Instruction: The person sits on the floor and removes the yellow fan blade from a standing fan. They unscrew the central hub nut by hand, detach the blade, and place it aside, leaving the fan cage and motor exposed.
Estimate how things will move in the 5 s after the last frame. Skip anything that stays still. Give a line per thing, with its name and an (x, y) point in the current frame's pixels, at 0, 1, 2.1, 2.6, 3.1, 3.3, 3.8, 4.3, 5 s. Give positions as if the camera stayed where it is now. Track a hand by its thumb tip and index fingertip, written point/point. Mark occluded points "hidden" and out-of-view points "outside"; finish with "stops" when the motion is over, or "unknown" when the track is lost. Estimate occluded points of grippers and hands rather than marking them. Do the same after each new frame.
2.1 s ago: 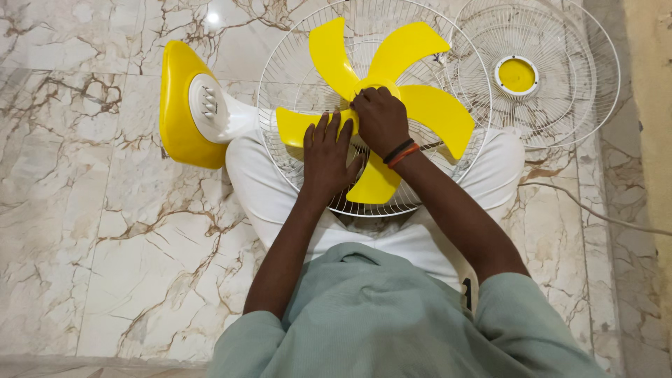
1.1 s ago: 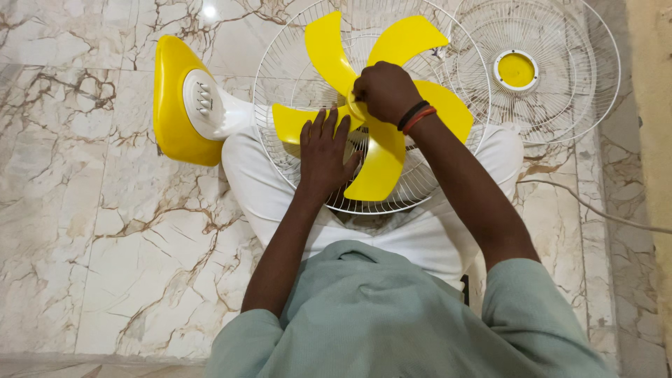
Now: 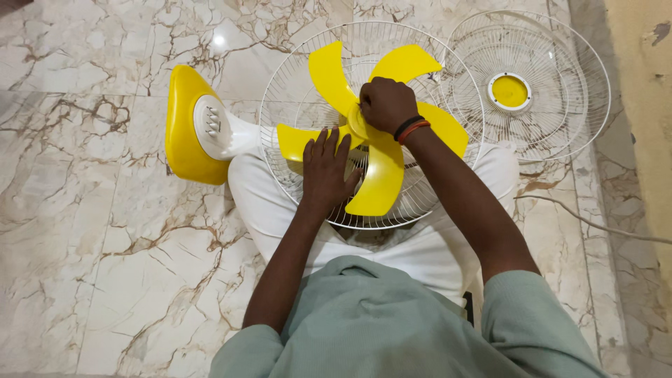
small grey cloth: (364, 102) (353, 98) (350, 107) hidden hidden hidden (373, 110) hidden hidden
right hand: (362, 105)/(367, 105) (360, 112)/(366, 108) (350, 111)/(357, 103) (356, 121)/(351, 112) (359, 116)/(354, 108) (367, 109)/(365, 107) (374, 110)/(371, 107) (372, 148)/(364, 134) (382, 148)/(372, 137)

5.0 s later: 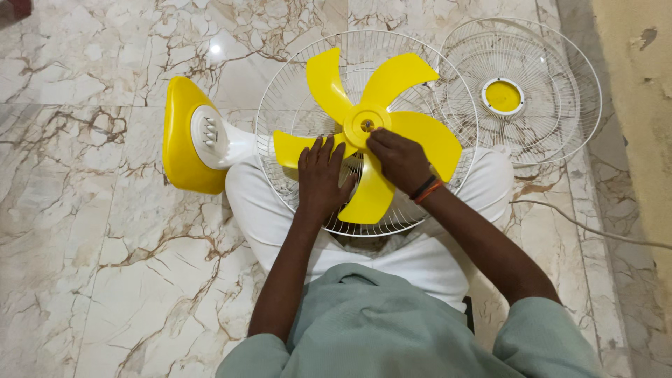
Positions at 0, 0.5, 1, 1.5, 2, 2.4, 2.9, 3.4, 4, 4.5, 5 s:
left hand: (355, 179)/(342, 146) (377, 203)/(365, 179) (354, 193)/(344, 178) (350, 191)/(339, 185) (338, 189)/(323, 163) (337, 187)/(327, 169) (369, 194)/(362, 180) (367, 198)/(357, 181) (352, 181)/(344, 165) (328, 151)/(320, 131) (359, 181)/(353, 163)
right hand: (378, 154)/(367, 144) (368, 159)/(355, 153) (354, 148)/(341, 139) (368, 151)/(357, 145) (374, 154)/(362, 147) (368, 146)/(360, 145) (359, 139)/(351, 137) (354, 138)/(349, 137) (376, 138)/(372, 139) (390, 137)/(385, 140) (354, 134)/(348, 134)

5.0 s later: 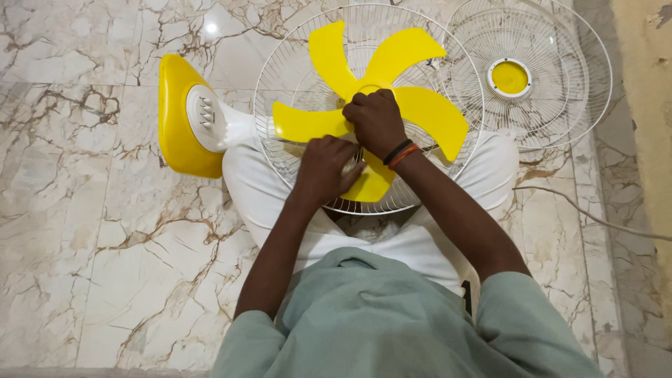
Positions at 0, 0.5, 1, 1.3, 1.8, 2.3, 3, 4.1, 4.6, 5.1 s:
small grey cloth: hidden hidden hidden (392, 91) (396, 93) (400, 95) hidden (347, 93) (411, 99) (415, 110)
left hand: (361, 167)/(354, 148) (360, 180)/(360, 171) (345, 159)/(331, 135) (348, 163)/(330, 143) (350, 166)/(334, 148) (348, 162)/(331, 145) (349, 161)/(332, 147) (350, 161)/(334, 146) (348, 159)/(332, 146) (345, 155)/(328, 162)
right hand: (356, 119)/(351, 118) (348, 115)/(345, 116) (350, 93)/(348, 94) (394, 93)/(391, 94) (369, 80)/(369, 80) (404, 89)/(398, 86) (355, 107)/(348, 80) (351, 97)/(346, 91) (419, 91)/(408, 93) (421, 103)/(416, 106)

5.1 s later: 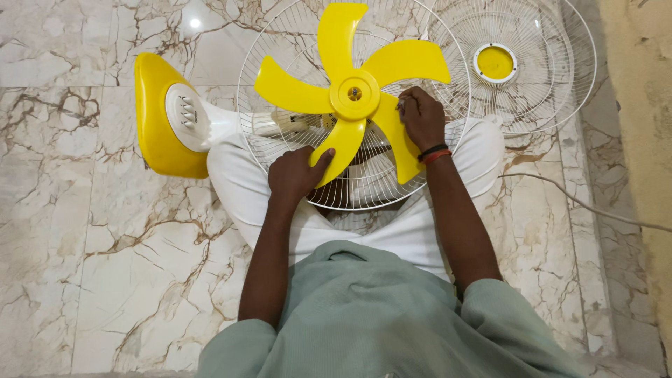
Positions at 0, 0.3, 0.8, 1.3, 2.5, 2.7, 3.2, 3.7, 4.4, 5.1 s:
small grey cloth: (402, 105) (405, 111) (412, 113) (412, 114) (414, 116) (414, 116) (412, 113) (418, 117) (428, 111) (428, 115)
right hand: (408, 98)/(403, 101) (390, 107)/(403, 113) (394, 105)/(407, 110) (395, 107)/(407, 111) (397, 107)/(407, 111) (397, 109)/(407, 111) (399, 111)/(407, 112) (404, 121)/(408, 118) (423, 122)/(416, 110) (413, 122)/(409, 110)

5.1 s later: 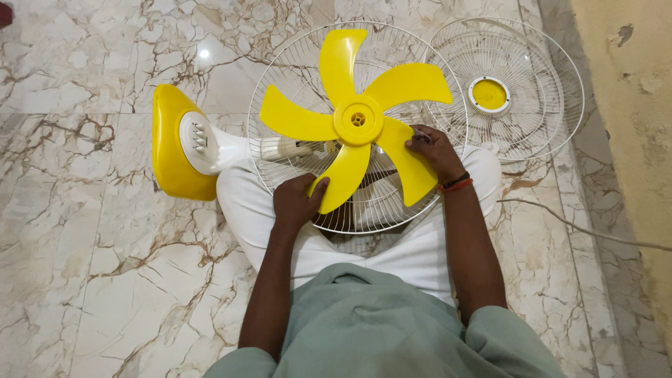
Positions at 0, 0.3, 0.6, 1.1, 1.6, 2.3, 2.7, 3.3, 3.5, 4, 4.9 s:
yellow five-blade fan propeller: (358, 120) (358, 120) (359, 120) (359, 114) (362, 107) (362, 109) (351, 117) (346, 116) stops
small grey cloth: (422, 136) (422, 138) (423, 137) (417, 141) (416, 132) (425, 132) (415, 126) (374, 113) (348, 115) (343, 116) (397, 153)
left hand: (327, 179)/(318, 187) (330, 183)/(316, 193) (330, 182)/(316, 191) (335, 137)/(336, 141) (332, 99)/(350, 118) (331, 116)/(343, 108) (321, 127)/(333, 119) (314, 128)/(327, 118) (313, 129)/(327, 117) (312, 125)/(329, 117) (291, 122)/(316, 115)
right hand: (408, 144)/(405, 132) (408, 147)/(405, 133) (409, 146)/(406, 133) (404, 148)/(403, 138) (407, 140)/(397, 124) (414, 137)/(405, 125) (410, 128)/(407, 122) (376, 116)/(381, 109) (353, 124)/(353, 111) (345, 126)/(346, 120) (400, 152)/(398, 149)

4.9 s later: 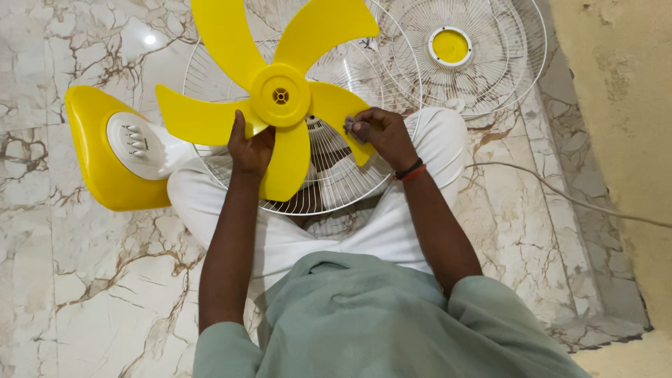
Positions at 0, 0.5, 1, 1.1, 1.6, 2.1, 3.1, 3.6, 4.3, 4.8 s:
yellow five-blade fan propeller: (280, 96) (367, 6) outside outside (456, 45) (444, 50) stops
small grey cloth: (354, 128) (448, 52) (510, 8) (520, 2) hidden hidden hidden hidden hidden hidden
left hand: (236, 112)/(263, 100) (239, 110)/(275, 105) (249, 108)/(281, 106) (250, 108)/(280, 106) (257, 111)/(282, 109) (322, 141)/(309, 123) (315, 138)/(292, 106) (312, 142)/(292, 107) (322, 110)/(296, 97) (315, 108)/(295, 94)
right hand: (357, 126)/(355, 123) (454, 56)/(453, 55) unknown

